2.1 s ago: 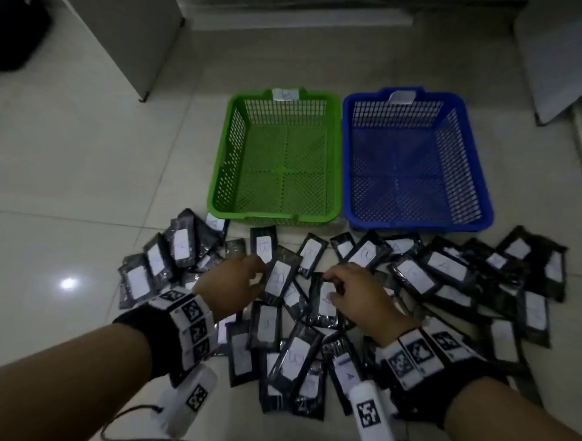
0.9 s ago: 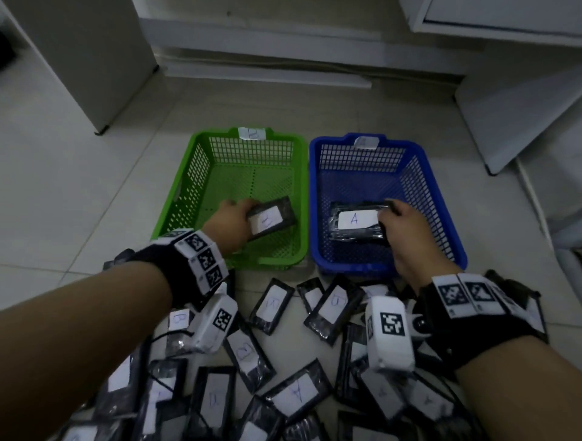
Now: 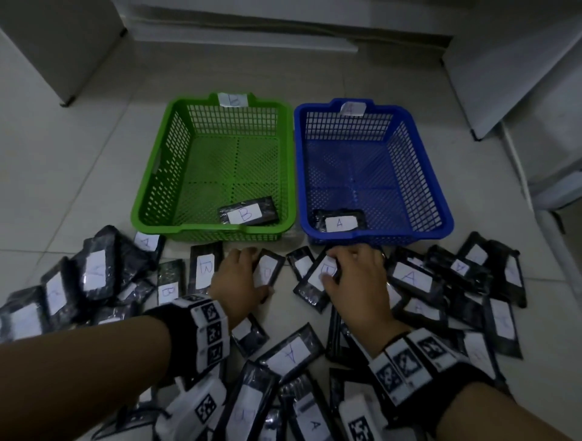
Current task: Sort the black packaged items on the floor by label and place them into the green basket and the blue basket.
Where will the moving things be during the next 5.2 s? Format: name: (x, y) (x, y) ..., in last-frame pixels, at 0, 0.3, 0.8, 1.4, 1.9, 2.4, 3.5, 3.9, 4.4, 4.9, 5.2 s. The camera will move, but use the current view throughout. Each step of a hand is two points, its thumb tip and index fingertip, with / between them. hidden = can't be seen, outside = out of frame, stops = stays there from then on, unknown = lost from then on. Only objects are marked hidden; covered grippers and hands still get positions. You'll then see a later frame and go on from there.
black packet labelled B: (266, 269) (268, 277) (198, 204) (181, 217) (181, 217) (181, 217) hidden hidden hidden hidden hidden
black packet labelled B: (320, 275) (316, 284) (253, 209) (228, 217) (228, 215) (228, 215) hidden hidden hidden hidden hidden
brownish black packet labelled B: (169, 284) (169, 284) (169, 284) (169, 284) (155, 305) (158, 261) (183, 214) (183, 214) (183, 214) hidden hidden
black packet labelled B: (246, 333) (246, 333) (246, 333) (246, 333) (232, 310) (239, 250) (249, 214) (249, 214) (249, 214) hidden hidden
black packet labelled B: (206, 268) (206, 268) (206, 268) (206, 268) (206, 268) (206, 268) (200, 270) (211, 273) (182, 183) (185, 212) (171, 214)
small black packet labelled B: (302, 263) (302, 263) (302, 263) (302, 263) (302, 263) hidden (302, 272) (303, 271) (254, 238) (239, 210) (242, 215)
left hand: (272, 289)/(255, 255) (270, 288)/(262, 277) (183, 198)/(192, 190) (175, 281)/(180, 268) (183, 299)/(182, 260) (152, 216)/(155, 210) (211, 288)/(194, 271) (209, 294)/(197, 278) (146, 195)/(158, 166) (158, 206)/(170, 188) (200, 325)/(204, 295)
right hand: (324, 277)/(331, 254) (315, 286)/(334, 248) (276, 202)/(277, 177) (248, 213)/(241, 206) (228, 333)/(241, 302) (237, 236)/(233, 234) (316, 279)/(314, 264) (305, 290)/(317, 267) (259, 236)/(263, 222) (254, 209)/(245, 199) (254, 251)/(238, 237)

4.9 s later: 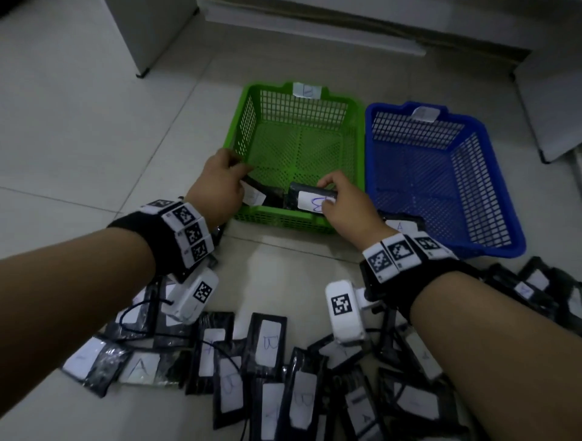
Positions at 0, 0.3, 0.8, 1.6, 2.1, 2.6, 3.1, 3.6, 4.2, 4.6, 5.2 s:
black packet labelled B: (266, 343) (266, 343) (265, 341) (260, 185) (253, 192) stops
black packet labelled B: (303, 397) (303, 397) (302, 398) (320, 189) (291, 213) (291, 213) (291, 213) hidden hidden hidden hidden
black packet labelled A: (211, 350) (211, 350) (211, 350) (211, 350) (211, 350) (212, 346) (261, 244) (354, 186) (413, 212) (405, 206) (405, 206)
black packet labelled B: (230, 384) (230, 384) (230, 384) (230, 384) (230, 384) (233, 380) (312, 191) (301, 193) (290, 196) stops
black packet labelled A: (413, 269) (413, 269) (413, 269) (413, 269) (413, 269) (413, 269) (413, 269) (413, 269) (413, 269) (409, 268) (354, 273)
black packet labelled B: (437, 300) (437, 300) (437, 300) (437, 300) (437, 300) (437, 300) (437, 300) (437, 300) (437, 300) (433, 298) (358, 204)
left hand: (235, 184)/(246, 169) (268, 304)/(271, 276) (273, 342)/(276, 313) (235, 178)/(249, 166) (222, 294)/(232, 276) (206, 359)/(221, 305) (250, 224)/(249, 216) (343, 169)/(344, 148) (419, 220)/(417, 210) (390, 279)/(381, 258) (327, 277)/(327, 262)
right hand: (326, 201)/(319, 189) (328, 241)/(313, 225) (301, 392)/(294, 340) (346, 186)/(341, 173) (295, 269)/(280, 258) (232, 393)/(244, 344) (317, 186)/(318, 158) (420, 207)/(407, 191) (496, 281)/(488, 256) (437, 316)/(446, 285) (373, 209)/(365, 183)

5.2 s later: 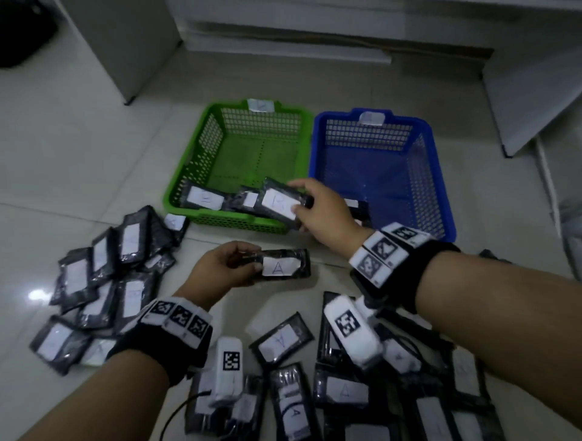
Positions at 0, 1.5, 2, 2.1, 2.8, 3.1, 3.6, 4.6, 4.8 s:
black packet labelled A: (282, 266) (361, 231) (361, 231) (361, 231) hidden hidden hidden hidden hidden
black packet labelled B: (282, 203) (262, 203) stops
black packet labelled B: hidden (334, 322) (351, 305) (356, 297) (285, 199) (247, 179) (240, 183) stops
black packet labelled A: hidden (401, 280) (396, 297) (401, 291) (340, 221) (338, 221) (344, 223) stops
black packet labelled A: (364, 346) (364, 346) (364, 346) (364, 346) (364, 346) (364, 346) (364, 346) (347, 250) (332, 206)
black packet labelled A: (409, 319) (409, 319) (409, 319) (409, 319) (409, 319) (409, 319) (409, 319) (385, 289) (396, 215)
left hand: (257, 269)/(257, 256) (340, 318)/(340, 287) (352, 292)/(348, 277) (359, 276)/(356, 261) (265, 190)/(264, 170) (237, 190)/(218, 170) (272, 227)/(277, 215) (349, 236)/(348, 227) (331, 193)/(315, 180)
right hand: (294, 207)/(288, 184) (412, 303)/(411, 269) (405, 326)/(409, 283) (403, 320)/(408, 280) (361, 219)/(346, 211) (345, 238)/(342, 233) (370, 253)/(354, 242) (391, 293)/(392, 278) (406, 224)/(409, 204)

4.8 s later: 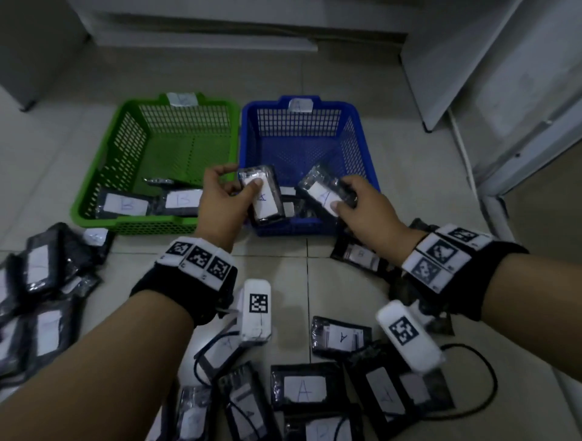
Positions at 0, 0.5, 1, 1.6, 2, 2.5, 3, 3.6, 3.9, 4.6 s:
black packet labelled A: (263, 195) (282, 200) (276, 180) (276, 180) (276, 180) (276, 180) (276, 180) (276, 180) (276, 180) hidden
black packet labelled A: (325, 195) (329, 197) (342, 204) (342, 204) hidden hidden hidden hidden hidden hidden
small black packet labelled B: (361, 256) (361, 256) (370, 259) (360, 278) (327, 263) (242, 191) (194, 175) hidden hidden hidden
small black packet labelled A: (393, 246) (390, 244) (388, 242) (377, 251) (350, 204) (312, 192) (320, 192) stops
black packet labelled A: (221, 352) (221, 352) (221, 352) (221, 352) (221, 352) (221, 352) (221, 352) (235, 337) (237, 334) (281, 184)
black packet labelled A: (342, 337) (342, 337) (342, 337) (342, 337) (342, 337) (342, 337) (342, 337) (327, 336) (326, 333) (338, 186)
left hand: (256, 180)/(238, 169) (272, 196)/(280, 181) (355, 252)/(361, 248) (354, 287)/(358, 254) (318, 265)/(328, 248) (227, 187)/(209, 178) (191, 186)/(164, 170) (244, 346)/(238, 311) (251, 330)/(242, 314) (284, 189)/(278, 171)
right hand: (334, 202)/(336, 183) (336, 205)/(341, 196) (392, 245)/(407, 237) (380, 265)/(387, 255) (361, 207)/(361, 199) (317, 205)/(316, 195) (294, 213)/(292, 219) (329, 336)/(318, 313) (325, 342)/(326, 321) (345, 198)/(343, 184)

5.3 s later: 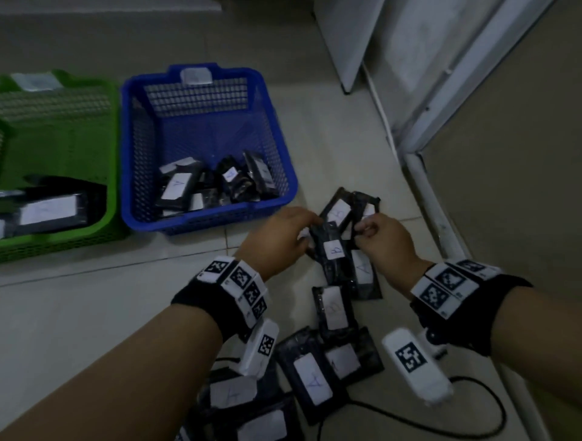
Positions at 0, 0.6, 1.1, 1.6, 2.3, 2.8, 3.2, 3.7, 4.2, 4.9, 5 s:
small black packet labelled B: (307, 238) (290, 246) (116, 171) outside hidden hidden hidden hidden hidden hidden hidden
black packet with small B label: (332, 250) (314, 241) (180, 186) (131, 181) (77, 174) stops
large black packet labelled A: (311, 377) (311, 377) (311, 377) (311, 377) (311, 377) (293, 327) (217, 208) (183, 189) (187, 189) (192, 191) (192, 191)
black packet with red B label: (334, 308) (334, 308) (334, 308) (334, 308) (334, 308) (311, 288) (276, 231) (226, 204) (72, 176) (95, 149) (95, 149)
left hand: (307, 237)/(321, 220) (295, 256)/(288, 241) (117, 179)/(98, 151) (12, 209)/outside (292, 324)/(293, 300) (292, 302)/(286, 293) (189, 180)/(192, 176) (141, 181)/(149, 170) (29, 234)/(14, 212) (251, 247)/(260, 237) (290, 251)/(299, 241)
right hand: (359, 239)/(357, 233) (318, 256)/(330, 248) (185, 204)/(185, 191) (90, 188)/(91, 173) (339, 292)/(340, 282) (312, 301)/(320, 301) (281, 235)/(277, 232) (229, 209)/(229, 195) (68, 184)/(80, 169) (328, 236)/(320, 228) (357, 249)/(366, 236)

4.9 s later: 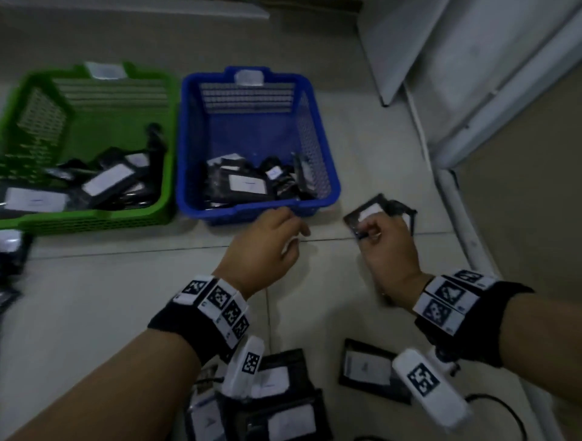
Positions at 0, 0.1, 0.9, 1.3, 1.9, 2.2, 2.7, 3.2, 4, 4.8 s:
black packet labelled B: (367, 214) (367, 214) (367, 225) (300, 171) (122, 154) (113, 156) stops
black packet labelled A: (395, 271) (395, 271) (399, 264) (355, 213) (218, 154) (216, 166) (249, 176) (249, 176) hidden hidden
wide black packet labelled A: (371, 369) (371, 369) (371, 369) (371, 369) (371, 369) (371, 369) (371, 369) (375, 370) (284, 197) (241, 177)
black packet labelled A: (404, 218) (404, 218) (404, 218) (404, 218) (404, 218) (404, 218) (404, 218) (388, 238) (359, 190) (297, 171)
left hand: (296, 243)/(304, 234) (330, 252)/(337, 243) (349, 238)/(348, 232) (283, 192)/(274, 164) (110, 179)/(105, 165) (120, 189)/(104, 172) (266, 252)/(271, 242) (366, 385)/(370, 333) (272, 195)/(269, 176) (236, 331)/(239, 309)
right hand: (367, 240)/(360, 232) (392, 256)/(401, 245) (390, 268)/(396, 268) (354, 219)/(354, 214) (222, 174)/(228, 156) (226, 175)/(225, 160) (356, 234)/(343, 222) (387, 270)/(379, 266) (352, 218)/(355, 208) (281, 305)/(264, 304)

